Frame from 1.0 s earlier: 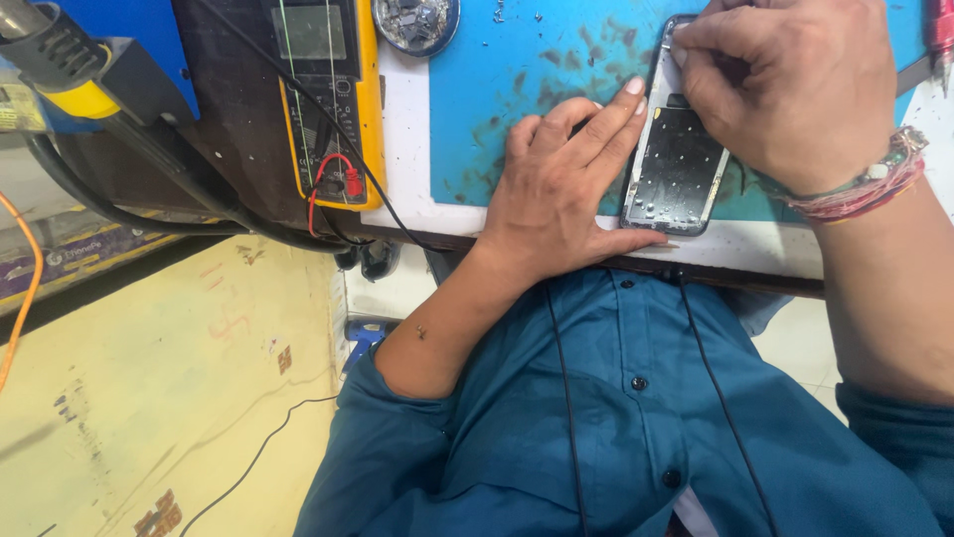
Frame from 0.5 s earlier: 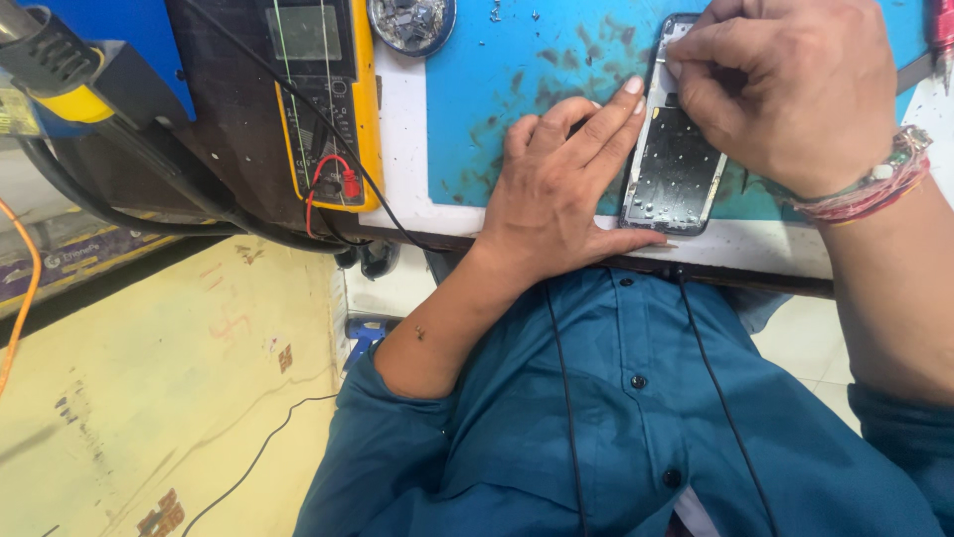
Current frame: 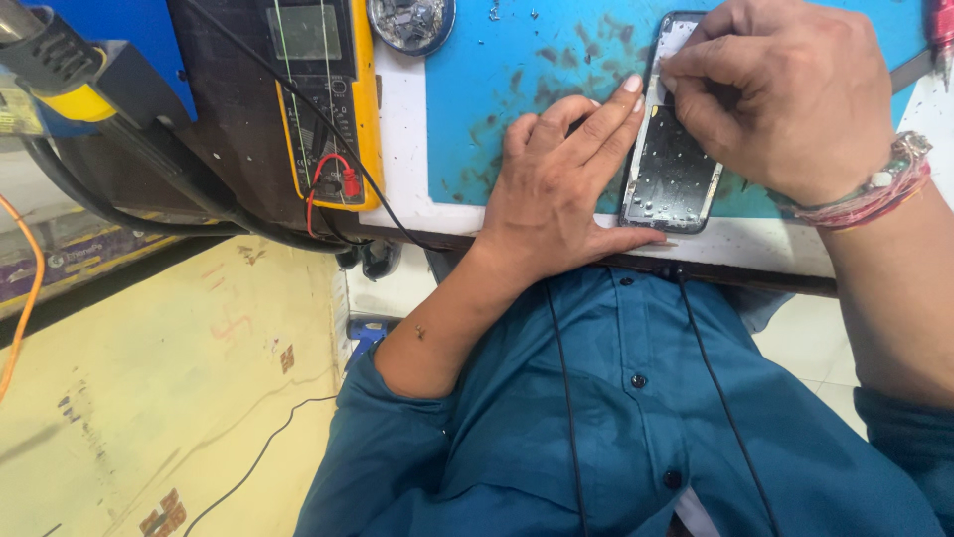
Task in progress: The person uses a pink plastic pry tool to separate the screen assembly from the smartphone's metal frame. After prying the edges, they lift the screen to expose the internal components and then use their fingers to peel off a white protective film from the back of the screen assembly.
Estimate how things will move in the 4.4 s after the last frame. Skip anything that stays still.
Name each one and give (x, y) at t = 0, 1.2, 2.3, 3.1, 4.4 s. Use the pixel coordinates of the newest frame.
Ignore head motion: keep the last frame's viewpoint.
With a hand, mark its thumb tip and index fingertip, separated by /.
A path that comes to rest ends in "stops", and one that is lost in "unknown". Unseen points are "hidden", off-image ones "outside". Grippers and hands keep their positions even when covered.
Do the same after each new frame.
small thin pry blade: (660, 84) (633, 175) (639, 174) (635, 183) (636, 175)
right hand: (688, 90)/(679, 73) (658, 184)/(646, 163) (656, 180)/(654, 162) (652, 192)/(649, 178) (652, 182)/(650, 173)

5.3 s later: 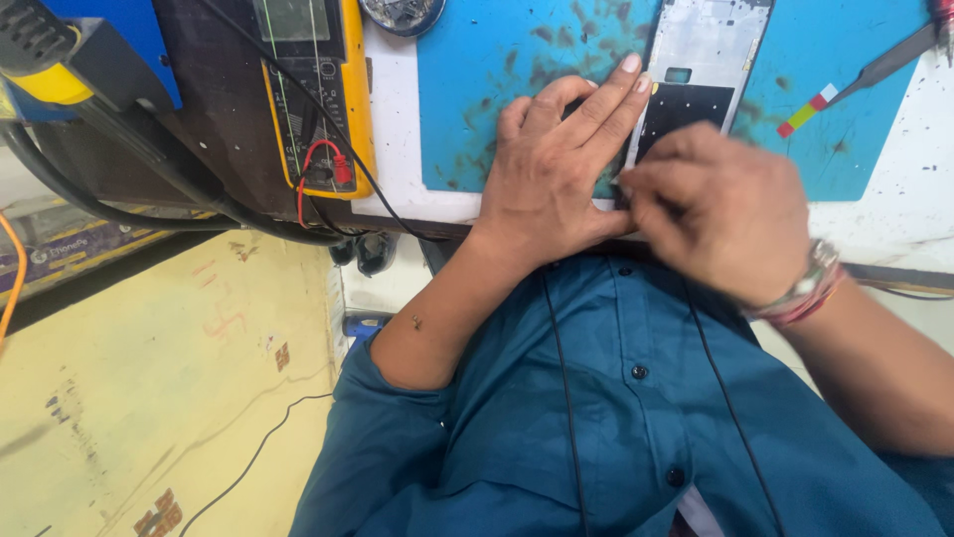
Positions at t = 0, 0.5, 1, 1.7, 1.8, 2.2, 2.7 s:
smartphone metal frame: (693, 98) (689, 103) (707, 116) (702, 93) stops
small thin pry blade: (682, 136) (711, 122) (728, 91) outside outside outside (703, 38)
left hand: (641, 212)/(638, 85) (667, 238)/(626, 73) (665, 219)/(655, 108) (660, 199)/(627, 123) (661, 197)/(627, 123) (661, 200)/(633, 126) (664, 200)/(636, 129)
right hand: (637, 185)/(636, 173) (734, 137)/(742, 131) (756, 96)/(756, 93) (795, 9)/outside (794, 5)/outside (779, 16)/outside (726, 55)/(721, 47)

